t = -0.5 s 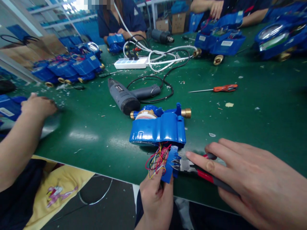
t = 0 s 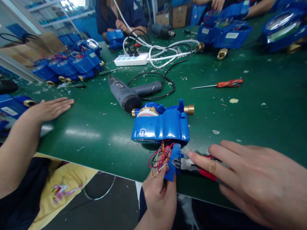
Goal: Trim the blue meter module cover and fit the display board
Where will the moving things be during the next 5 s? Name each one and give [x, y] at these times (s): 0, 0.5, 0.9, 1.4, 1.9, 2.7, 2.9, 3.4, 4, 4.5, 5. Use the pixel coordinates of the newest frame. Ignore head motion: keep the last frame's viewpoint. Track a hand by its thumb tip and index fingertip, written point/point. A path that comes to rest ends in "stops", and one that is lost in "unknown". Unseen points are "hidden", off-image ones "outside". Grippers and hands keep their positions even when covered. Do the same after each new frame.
red and grey handled cutting pliers: [198, 167] [198, 168] [207, 165] [197, 167] [196, 168] [195, 169] [195, 168] [214, 185] [212, 165] [203, 169] [199, 169]
left hand: [168, 168]/[175, 167] [168, 170]/[176, 167] [167, 169]/[172, 167] [166, 170]/[173, 170] [167, 171]/[174, 172] [166, 170]/[174, 170] [165, 171]/[172, 170] [167, 169]/[171, 167] [163, 162]/[158, 162] [177, 164]/[176, 153] [177, 166]/[182, 162]
right hand: [210, 172]/[190, 147] [220, 171]/[191, 158] [233, 166]/[199, 153] [222, 172]/[190, 157] [218, 168]/[191, 158] [219, 172]/[190, 157] [219, 171]/[190, 159] [236, 181]/[196, 170] [223, 166]/[202, 148] [220, 175]/[195, 157] [220, 177]/[195, 160]

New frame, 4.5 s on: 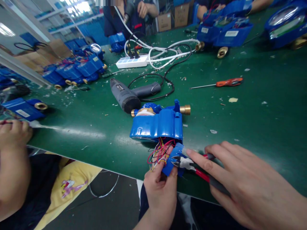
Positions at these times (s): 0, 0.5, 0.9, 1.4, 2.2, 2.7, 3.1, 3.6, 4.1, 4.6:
red and grey handled cutting pliers: [197, 167] [193, 168] [195, 167] [196, 167] [196, 167] [196, 168] [215, 170] [202, 169] stops
left hand: [174, 163]/[173, 152] [173, 164]/[178, 161] [172, 163]/[177, 161] [173, 164]/[177, 164] [170, 164]/[176, 161] [171, 165]/[178, 167] [174, 161]/[179, 161] [169, 161]/[168, 155] [177, 162]/[176, 152] [177, 161]/[181, 155]
right hand: [213, 173]/[189, 155] [212, 176]/[188, 159] [216, 171]/[190, 157] [219, 174]/[191, 161] [213, 169]/[189, 156] [214, 172]/[192, 160] [229, 175]/[200, 159] [211, 175]/[190, 156] [220, 175]/[195, 158] [224, 179]/[198, 160]

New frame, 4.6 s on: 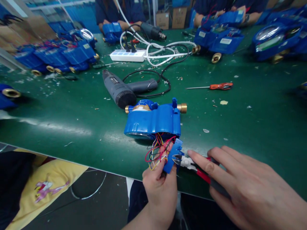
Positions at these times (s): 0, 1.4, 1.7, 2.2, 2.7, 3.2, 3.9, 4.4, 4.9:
red and grey handled cutting pliers: [197, 167] [197, 167] [202, 185] [209, 153] [197, 166] [198, 167] [197, 171] [209, 140] [209, 138]
blue module cover with display board: [173, 157] [172, 157] [173, 156] [172, 156] [175, 154] [177, 155] [176, 156] [180, 159] [176, 161]
left hand: [172, 158]/[176, 153] [171, 158]/[173, 149] [172, 158]/[172, 150] [175, 155]/[172, 148] [166, 156]/[165, 152] [169, 155]/[167, 153] [163, 154]/[166, 151] [165, 153]/[164, 152] [163, 154]/[168, 145]
right hand: [217, 175]/[193, 157] [213, 174]/[191, 158] [228, 184]/[194, 173] [209, 162]/[198, 143] [201, 169]/[187, 152] [200, 171]/[187, 154] [204, 175]/[186, 157] [210, 147]/[208, 132] [188, 159]/[190, 154]

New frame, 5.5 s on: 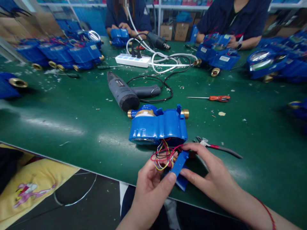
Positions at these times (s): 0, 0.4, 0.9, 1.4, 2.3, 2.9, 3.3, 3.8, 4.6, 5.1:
red and grey handled cutting pliers: [209, 148] [209, 148] [209, 148] [209, 148] [209, 148] [217, 166] [210, 162] [209, 160] [207, 159] [205, 156]
blue module cover with display board: [179, 169] [180, 171] [181, 169] [178, 168] [178, 162] [174, 163] stops
left hand: [174, 168]/[174, 157] [171, 165]/[169, 155] [169, 161]/[171, 158] [169, 165]/[171, 164] [184, 168]/[178, 148] [176, 161]/[180, 148] [173, 161]/[177, 149] [171, 162]/[177, 150] [170, 162]/[177, 152] [170, 161]/[178, 155]
right hand: [182, 165]/[184, 151] [190, 167]/[191, 159] [189, 163]/[192, 152] [183, 157]/[185, 157] [207, 166]/[213, 140] [224, 176]/[211, 159] [221, 170]/[205, 152] [221, 167]/[206, 154] [221, 169]/[201, 149] [218, 162]/[200, 147]

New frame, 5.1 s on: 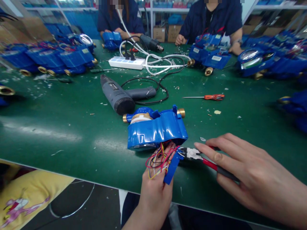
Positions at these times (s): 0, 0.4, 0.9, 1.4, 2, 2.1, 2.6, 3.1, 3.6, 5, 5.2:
red and grey handled cutting pliers: [203, 158] [202, 157] [201, 156] [201, 158] [215, 153] [217, 151] [185, 146] [187, 154] [216, 135] [222, 138] [222, 138]
blue module cover with display board: [173, 167] [173, 166] [172, 166] [173, 168] [170, 165] [169, 167] [170, 173] [169, 174] [169, 174] [169, 179] [167, 180]
left hand: [168, 165]/[177, 157] [168, 166]/[178, 157] [167, 165]/[176, 159] [168, 167]/[179, 163] [168, 163]/[172, 156] [170, 164]/[175, 154] [174, 166]/[183, 157] [172, 168]/[181, 159] [173, 170]/[170, 156] [156, 190]/[156, 164] [149, 186]/[153, 166]
right hand: [217, 162]/[198, 148] [216, 162]/[198, 148] [216, 161]/[197, 148] [216, 162]/[198, 150] [220, 158]/[205, 142] [213, 158]/[203, 146] [177, 150]/[178, 152] [185, 159]/[180, 159] [213, 138]/[213, 130] [185, 209]/[169, 205] [187, 214]/[164, 209]

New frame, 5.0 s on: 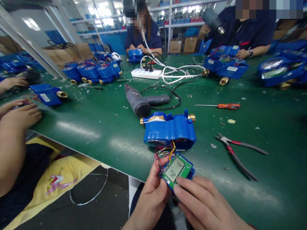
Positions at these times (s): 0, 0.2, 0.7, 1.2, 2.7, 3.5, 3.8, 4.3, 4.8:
blue module cover with display board: [177, 172] [175, 172] [183, 175] [195, 173] [196, 169] [194, 170] [190, 174] [194, 175] [198, 171]
left hand: [166, 178]/[167, 159] [160, 175]/[164, 159] [163, 173]/[170, 159] [175, 175]/[181, 168] [170, 164]/[177, 166] [171, 166]/[175, 173] [168, 166]/[175, 173] [168, 165]/[175, 169] [156, 138]/[154, 121]
right hand: [191, 199]/[176, 192] [191, 204]/[172, 195] [182, 195]/[182, 168] [192, 180]/[190, 164] [196, 181]/[198, 159] [202, 185]/[195, 162] [199, 188]/[190, 169] [195, 186]/[199, 163] [195, 184]/[201, 157]

